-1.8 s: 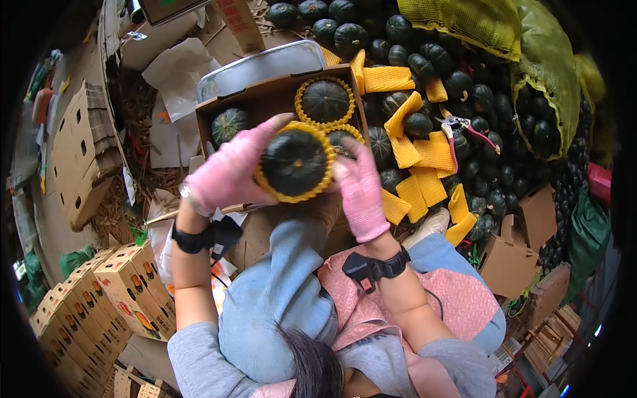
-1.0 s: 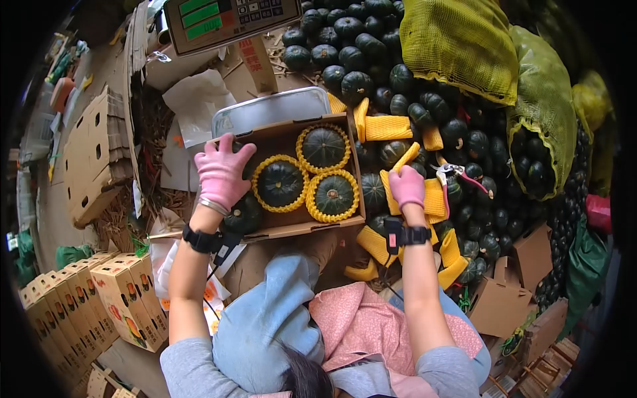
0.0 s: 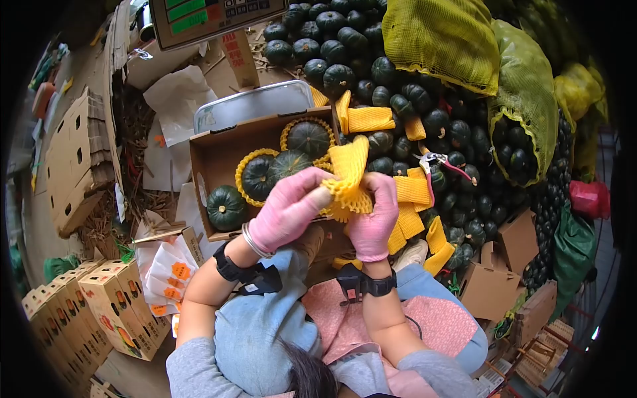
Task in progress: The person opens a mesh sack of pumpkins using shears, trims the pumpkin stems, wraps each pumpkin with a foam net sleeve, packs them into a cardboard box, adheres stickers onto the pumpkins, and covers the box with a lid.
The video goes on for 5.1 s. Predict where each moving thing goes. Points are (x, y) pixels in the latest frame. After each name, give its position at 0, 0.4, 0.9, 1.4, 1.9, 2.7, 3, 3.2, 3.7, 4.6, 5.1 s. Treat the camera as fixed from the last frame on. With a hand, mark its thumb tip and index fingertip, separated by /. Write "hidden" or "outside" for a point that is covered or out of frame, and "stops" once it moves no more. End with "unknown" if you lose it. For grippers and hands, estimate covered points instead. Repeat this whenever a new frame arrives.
mottled green pumpkin: (290, 168) (290, 168) (290, 168) (290, 168) (250, 176) (247, 183) (208, 150) (217, 159) stops
dark green pumpkin: (226, 208) (226, 208) (226, 208) (226, 208) (226, 208) (226, 208) (226, 208) (226, 208) (235, 203) (285, 176) (285, 176)
yellow foam net sleeve: (347, 179) (335, 221) (297, 249) (289, 174) (254, 179) (253, 182) (204, 147) (213, 158) (220, 164) stops
yellow foam net sleeve: (369, 118) (369, 118) (369, 118) (369, 118) (369, 118) (369, 118) (369, 118) (369, 118) (374, 118) (323, 190) (310, 164)
left hand: (325, 191)/(331, 183) (325, 225)/(330, 212) (276, 221)/(281, 227) (269, 157)/(271, 153) (233, 152)/(235, 153) (238, 217)/(235, 155) (199, 171)/(183, 153) (197, 174)/(186, 157) (246, 223)/(230, 185) (319, 214)/(313, 209) (300, 206)/(296, 194)
right hand: (353, 192)/(363, 184) (346, 217)/(344, 198) (327, 253)/(307, 244) (310, 164)/(314, 163) (281, 148)/(287, 141) (261, 185)/(271, 149) (199, 177)/(208, 126) (209, 181)/(212, 145) (346, 127)/(353, 113) (310, 234)/(326, 209) (308, 193)/(320, 165)

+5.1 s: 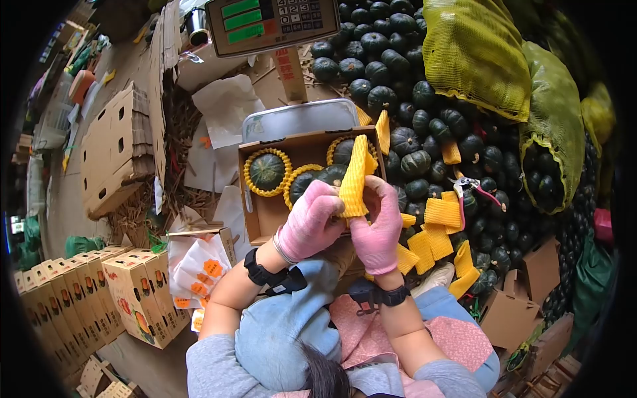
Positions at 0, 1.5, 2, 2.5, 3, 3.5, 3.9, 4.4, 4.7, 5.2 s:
dark green pumpkin: (333, 181) (333, 181) (333, 181) (304, 194) (309, 198) (271, 223) (273, 215) (271, 203) stops
yellow foam net sleeve: (354, 179) (323, 259) (335, 192) (304, 197) (310, 199) (270, 231) (273, 220) (270, 207) (271, 209) (275, 204)
left hand: (344, 217)/(343, 204) (299, 262)/(316, 255) (315, 187)/(315, 181) (282, 173)/(285, 171) (308, 231)/(295, 182) (256, 258)/(254, 187) (258, 236)/(272, 189) (253, 216)/(257, 186) (254, 224)/(262, 194) (262, 223)/(268, 199)
right hand: (352, 206)/(365, 180) (346, 249)/(339, 244) (361, 175)/(365, 174) (328, 164)/(332, 167) (333, 202)/(330, 183) (306, 220)/(299, 223) (306, 219)/(298, 216) (299, 233)/(291, 211) (291, 243)/(294, 222) (295, 246)/(288, 234)

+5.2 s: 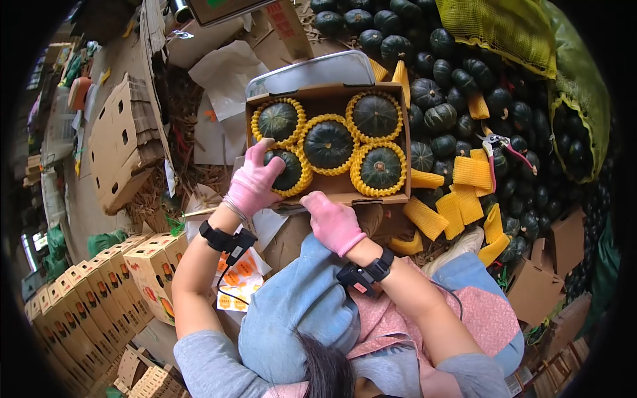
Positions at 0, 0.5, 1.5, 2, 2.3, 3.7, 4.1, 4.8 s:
yellow foam net sleeve: (426, 179) (426, 179) (403, 181) (375, 154) (363, 176) (317, 102) (322, 103) (325, 106)
left hand: (277, 193)/(280, 167) (301, 177)/(301, 128) (406, 225)/(401, 203) (367, 187)/(360, 174) (335, 164)/(352, 157) (304, 112)/(287, 97) (294, 126)/(287, 107) (365, 162)/(367, 137)
right hand: (314, 215)/(305, 203) (317, 174)/(311, 126) (442, 234)/(417, 207) (374, 175)/(389, 146) (387, 177)/(379, 160) (329, 121)/(328, 98) (336, 104)/(332, 98) (459, 182)/(471, 172)

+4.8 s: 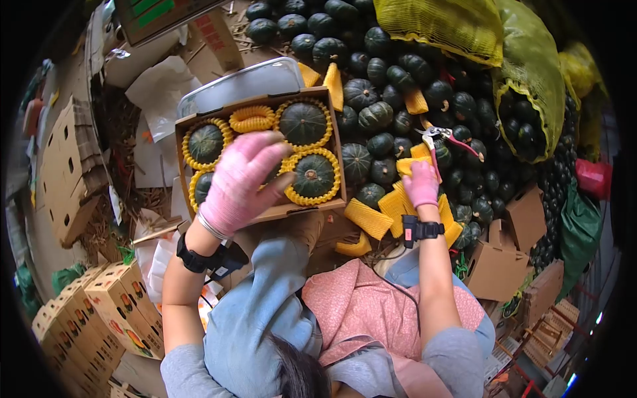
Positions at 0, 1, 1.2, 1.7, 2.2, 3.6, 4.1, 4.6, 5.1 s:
yellow foam net sleeve: (413, 166) (290, 174) (257, 155) (255, 212) (250, 208) hidden (263, 202) stops
white sticker backing sheet: (161, 267) (161, 267) (161, 267) (161, 267) (178, 278) (189, 220) (195, 266) (214, 253) (238, 258)
orange flower-shaped sticker: hidden hidden hidden hidden hidden (250, 228) (249, 236) (252, 236) (257, 162)
orange flower-shaped sticker: hidden hidden hidden hidden hidden (208, 238) (209, 254) (213, 228) (244, 240)
orange flower-shaped sticker: hidden hidden hidden hidden hidden (177, 246) (172, 256) (182, 229) (211, 237)
left hand: (289, 175)/(288, 149) (276, 168)/(294, 152) (256, 163)/(248, 138) (217, 208)/(190, 185) (186, 271)/(149, 248) (165, 249)/(165, 226) (146, 259)/(159, 244) (181, 231)/(182, 220) (207, 243)/(208, 232)
right hand: (401, 178)/(412, 167) (304, 167)/(312, 144) (277, 169)/(287, 136) (273, 213)/(261, 200) (259, 220)/(258, 196) (266, 228)/(252, 194) (267, 240)/(266, 227) (274, 226)/(252, 221) (259, 159)/(264, 139)

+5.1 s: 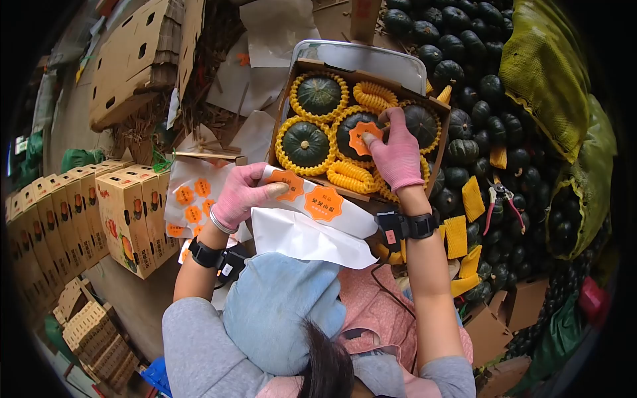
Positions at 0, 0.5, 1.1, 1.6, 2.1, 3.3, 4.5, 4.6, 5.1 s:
white sticker backing sheet: (314, 219) (306, 219) (292, 222) (288, 218) (323, 222) (185, 308) (163, 325) (163, 325) hidden
white sheet of orange stickers: (194, 197) (194, 197) (194, 197) (194, 197) (194, 197) (194, 197) (181, 240) (181, 242) (282, 157)
orange flower-shaped sticker: (323, 203) (324, 201) (301, 146) stops
orange flower-shaped sticker: (285, 185) (285, 184) (284, 193) (285, 192) (412, 179) (406, 173) stops
left hand: (283, 189)/(287, 179) (280, 188)/(285, 178) (279, 197)/(286, 185) (279, 200)/(287, 183) (286, 205)/(285, 184) (209, 313)/(199, 316) (225, 190)/(228, 182) (246, 187)/(250, 166) (248, 115)/(210, 51)
right hand: (369, 136)/(382, 120) (355, 180)/(371, 154) (306, 140)/(314, 122) (304, 173)/(312, 147) (419, 178)/(432, 155) (407, 213)/(411, 193) (318, 261)/(329, 212) (271, 240)/(272, 179) (369, 162)/(407, 97)

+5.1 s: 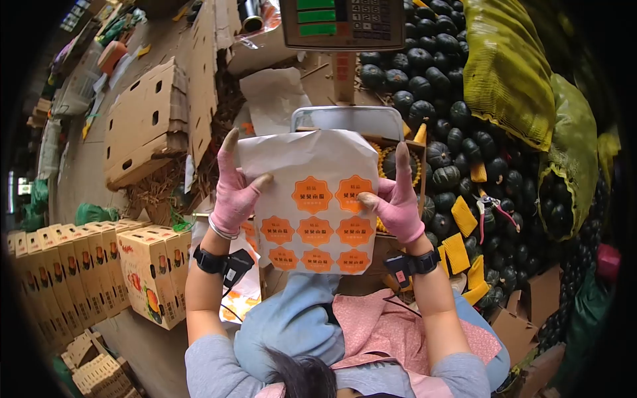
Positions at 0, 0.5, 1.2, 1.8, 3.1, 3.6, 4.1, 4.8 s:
white sheet of orange stickers: (313, 202) (327, 196) (332, 237) (333, 240) (236, 254) (225, 250) stops
orange flower-shaped sticker: (354, 194) (370, 221) (367, 230) (403, 166) hidden (401, 165) stops
orange flower-shaped sticker: (312, 195) (325, 217) (326, 225) (331, 233) (324, 152) (310, 155) (316, 153) (316, 153)
left hand: (271, 179)/(234, 129) (269, 198)/(275, 174) (292, 209)/(291, 214) (302, 217)/(298, 216) (213, 222)/(196, 210) (300, 200)/(291, 188) (296, 209)/(287, 187) (329, 234)/(317, 192)
right hand: (364, 203)/(384, 149) (382, 223)/(383, 197) (383, 239)/(375, 230) (408, 162)/(418, 152) (327, 149)/(332, 127) (312, 154)/(309, 140) (315, 189)/(320, 170) (348, 189)/(350, 171)

